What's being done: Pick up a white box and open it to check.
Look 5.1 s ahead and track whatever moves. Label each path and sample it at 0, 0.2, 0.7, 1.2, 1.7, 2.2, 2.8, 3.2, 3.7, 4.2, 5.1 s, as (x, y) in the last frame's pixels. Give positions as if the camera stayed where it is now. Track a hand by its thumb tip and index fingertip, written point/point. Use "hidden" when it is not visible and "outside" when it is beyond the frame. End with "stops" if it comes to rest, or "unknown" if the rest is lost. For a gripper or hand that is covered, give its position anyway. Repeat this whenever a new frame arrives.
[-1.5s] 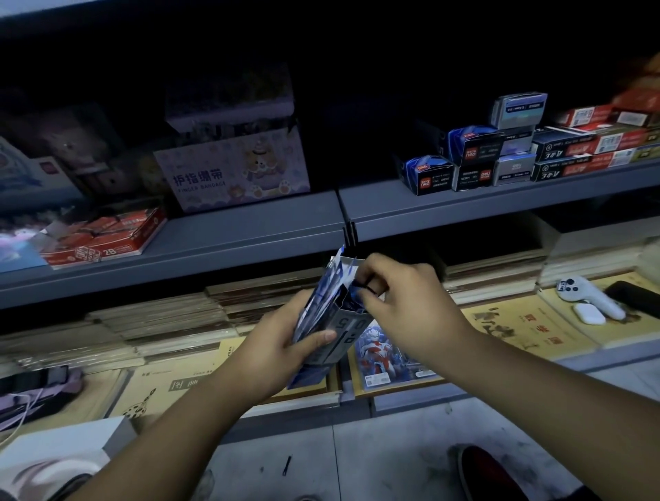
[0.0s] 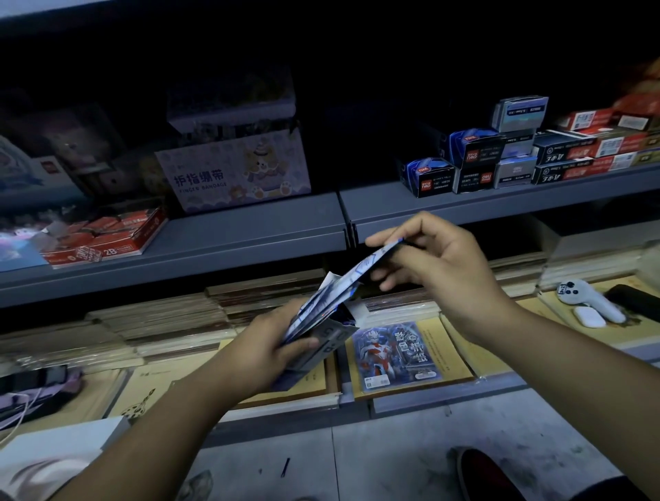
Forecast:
bunch of refill packets: (308, 313) (307, 314) (300, 319) (294, 307) (293, 305) (302, 308) (308, 310) (310, 310) (312, 311) (310, 311) (293, 308)
pen refill packet: (349, 281) (345, 276) (359, 245) (412, 233) (412, 230) (391, 247) (357, 291) (349, 298) hidden hidden hidden
pen refill packet: hidden hidden hidden hidden hidden hidden hidden hidden hidden (336, 290) (395, 250)
left hand: (317, 337)/(327, 302) (320, 335)/(331, 302) (316, 333)/(326, 309) (310, 327)/(318, 298) (308, 325)/(316, 300) (315, 329)/(324, 292) (320, 330)/(329, 292) (323, 331)/(334, 293) (322, 333)/(335, 288) (320, 332)/(334, 289) (309, 326)/(319, 299)
right hand: (388, 251)/(390, 251) (377, 257)/(379, 249) (389, 234)/(384, 227) (430, 215)/(435, 221) (426, 214)/(429, 217) (402, 234)/(402, 230) (371, 266)/(369, 266) (360, 291)/(356, 293) (357, 302)/(344, 303) (354, 283)/(355, 282) (421, 225)/(428, 223)

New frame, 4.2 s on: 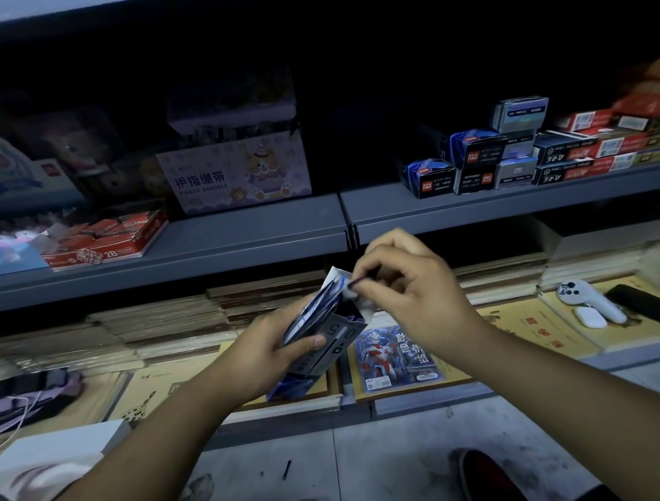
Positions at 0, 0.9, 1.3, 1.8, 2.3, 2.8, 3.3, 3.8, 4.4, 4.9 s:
gel refill box: (323, 343) (312, 339) (318, 341) (331, 338) (330, 338) (331, 340) (335, 338) (337, 339) (332, 323) (346, 316)
bunch of refill packets: (311, 313) (294, 310) (302, 310) (314, 308) (316, 308) (319, 310) (331, 309) (336, 315) (297, 304) (304, 291)
pen refill packet: (338, 291) (397, 251) (388, 263) (363, 275) (358, 293) (355, 299) hidden hidden hidden hidden
left hand: (322, 334)/(336, 290) (311, 328)/(320, 300) (315, 332)/(325, 298) (326, 330)/(337, 290) (326, 332)/(339, 290) (327, 334)/(337, 289) (332, 334)/(341, 284) (334, 338)/(346, 290) (320, 312)/(325, 295) (335, 301)/(333, 271)
right hand: (356, 284)/(357, 284) (423, 226)/(430, 224) (419, 234)/(429, 231) (353, 290)/(368, 298) (366, 291)/(367, 278) (366, 292)/(366, 295) (370, 302)/(369, 299) (370, 320)/(334, 312) (355, 291)/(351, 258) (341, 309)/(341, 282)

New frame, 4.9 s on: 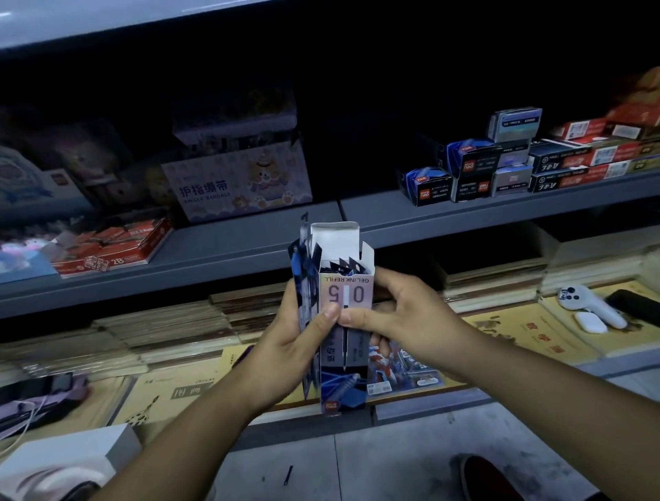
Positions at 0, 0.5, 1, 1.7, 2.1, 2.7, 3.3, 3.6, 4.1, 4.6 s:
gel refill box: (345, 322) (356, 320) (359, 335) (348, 340) (325, 327) (337, 326) (346, 330) (341, 329) (339, 329) (346, 343)
bunch of refill packets: (304, 297) (314, 303) (329, 326) (316, 336) (301, 314) (317, 318) (328, 322) (325, 323) (322, 319) (324, 332)
pen refill packet: hidden hidden hidden (356, 274) (418, 230) (386, 267) (378, 305) hidden hidden hidden
left hand: (334, 308)/(332, 278) (354, 336)/(356, 308) (361, 357)/(355, 318) (349, 353)/(346, 319) (328, 336)/(324, 303) (340, 343)/(334, 310) (345, 352)/(338, 323) (343, 349)/(336, 320) (341, 345)/(337, 315) (348, 356)/(345, 323)
right hand: (340, 315)/(340, 289) (347, 302)/(358, 262) (360, 276)/(356, 277) (355, 286)/(356, 271) (419, 232)/(424, 230) (379, 262)/(386, 269) (383, 303)/(378, 314) (380, 332)/(358, 313) (361, 302)/(361, 278) (352, 298)/(341, 297)

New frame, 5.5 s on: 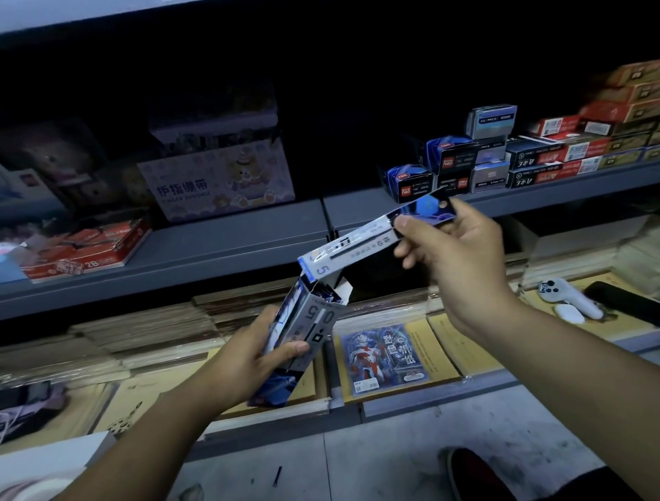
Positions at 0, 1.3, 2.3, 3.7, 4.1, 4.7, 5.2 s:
gel refill box: (304, 337) (328, 335) (325, 321) (319, 313) (321, 313) (324, 321) (330, 328)
bunch of refill packets: (282, 322) (311, 325) (307, 315) (294, 308) (293, 308) (303, 313) (311, 318)
left hand: (307, 341)/(300, 312) (324, 355)/(314, 335) (329, 341)/(324, 305) (323, 326)/(319, 291) (324, 330)/(318, 295) (326, 339)/(320, 304) (331, 344)/(326, 310)
right hand: (401, 223)/(408, 221) (359, 347)/(338, 330) (339, 315)/(344, 304) (343, 297)/(333, 259) (340, 296)/(327, 257) (351, 285)/(353, 291) (359, 291)/(356, 305)

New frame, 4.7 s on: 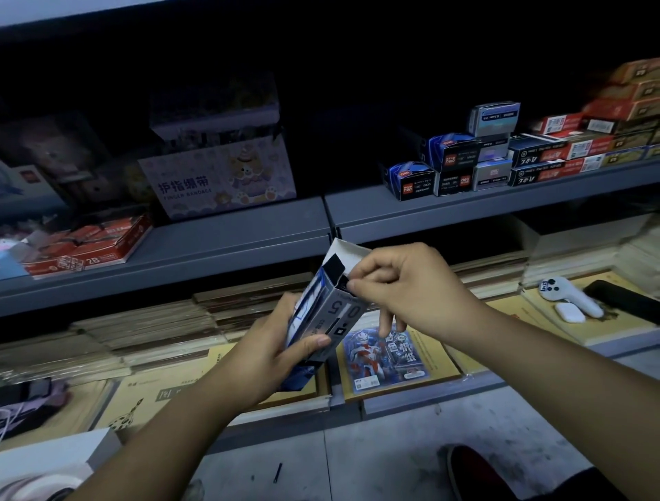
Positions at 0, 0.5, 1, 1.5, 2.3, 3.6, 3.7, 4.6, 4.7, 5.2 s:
gel refill box: (326, 318) (331, 325) (327, 330) (334, 339) (313, 314) (314, 314) (318, 314) (330, 314) stops
bunch of refill packets: (305, 310) (313, 315) (310, 317) (318, 330) (293, 303) (298, 311) (303, 313) (322, 325) (322, 319) (323, 318)
pen refill packet: hidden hidden hidden (327, 315) (374, 238) (387, 247) (384, 257) (359, 310) hidden hidden
left hand: (328, 335)/(322, 301) (333, 341)/(328, 307) (326, 343)/(321, 315) (339, 353)/(333, 323) (307, 325)/(300, 297) (313, 333)/(304, 303) (318, 334)/(309, 305) (334, 345)/(325, 308) stops
right hand: (353, 282)/(355, 288) (361, 289)/(358, 302) (348, 274)/(346, 265) (343, 296)/(333, 300) (429, 212)/(432, 207) (417, 226)/(420, 220) (406, 242)/(407, 236) (369, 339)/(339, 316) (356, 318)/(350, 307) (347, 336)/(341, 311)

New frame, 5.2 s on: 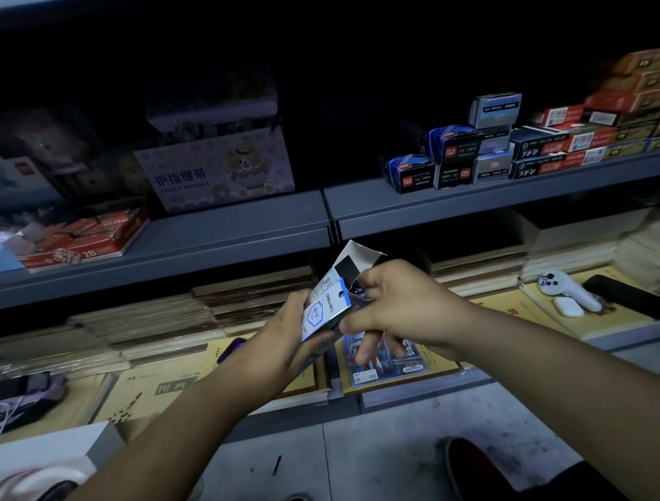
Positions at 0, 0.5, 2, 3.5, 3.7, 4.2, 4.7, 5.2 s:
gel refill box: (329, 306) (327, 311) (321, 303) (327, 292) (333, 292) (332, 284) (333, 278) (330, 283)
bunch of refill packets: (322, 311) (318, 307) (301, 290) (310, 291) (319, 296) (325, 300) (332, 293) (333, 301)
pen refill packet: hidden hidden (333, 265) (371, 251) (372, 260) hidden hidden hidden
left hand: (332, 333)/(324, 301) (330, 330)/(321, 304) (312, 314)/(311, 281) (314, 318)/(310, 280) (324, 319)/(324, 284) (326, 323)/(321, 281) (319, 317)/(327, 269) (313, 323)/(318, 276)
right hand: (346, 329)/(340, 304) (353, 285)/(351, 276) (367, 227)/(354, 221) (379, 244)/(383, 247) (369, 265)/(371, 269) (367, 309)/(348, 291) (374, 291)/(351, 284) (340, 330)/(335, 290)

